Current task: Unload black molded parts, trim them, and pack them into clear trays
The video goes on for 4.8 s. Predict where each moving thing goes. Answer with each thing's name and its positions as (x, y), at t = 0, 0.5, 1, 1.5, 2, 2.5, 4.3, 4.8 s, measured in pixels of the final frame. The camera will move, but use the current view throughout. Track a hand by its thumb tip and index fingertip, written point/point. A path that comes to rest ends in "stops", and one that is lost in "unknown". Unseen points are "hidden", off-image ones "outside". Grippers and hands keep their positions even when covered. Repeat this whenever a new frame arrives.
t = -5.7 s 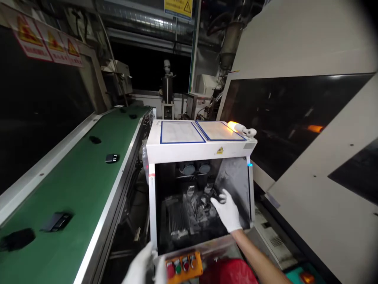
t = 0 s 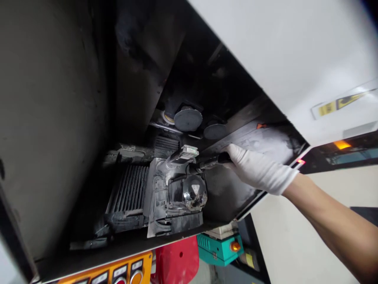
right hand: (223, 162)/(220, 155) (213, 153)/(223, 152) (214, 152)/(219, 154) (217, 152)/(218, 151) (217, 153)/(216, 150) (227, 148)/(219, 155) unknown

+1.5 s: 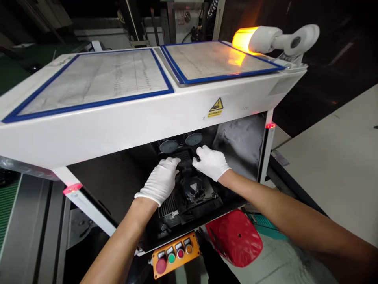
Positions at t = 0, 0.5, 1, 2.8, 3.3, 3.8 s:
left hand: (175, 169)/(180, 161) (177, 171)/(179, 163) (184, 161)/(175, 163) unknown
right hand: (196, 157)/(200, 154) (196, 158)/(198, 154) (192, 157)/(195, 160) outside unknown

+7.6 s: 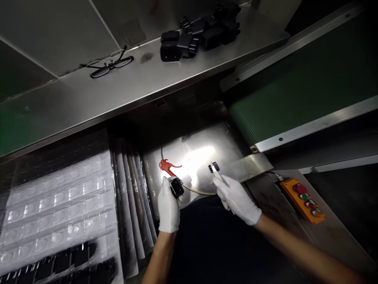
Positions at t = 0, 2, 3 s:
glossy black molded shell: hidden (210, 180) (183, 202)
right hand: (212, 177)/(216, 189) (210, 188)/(211, 182) (215, 170)/(217, 173)

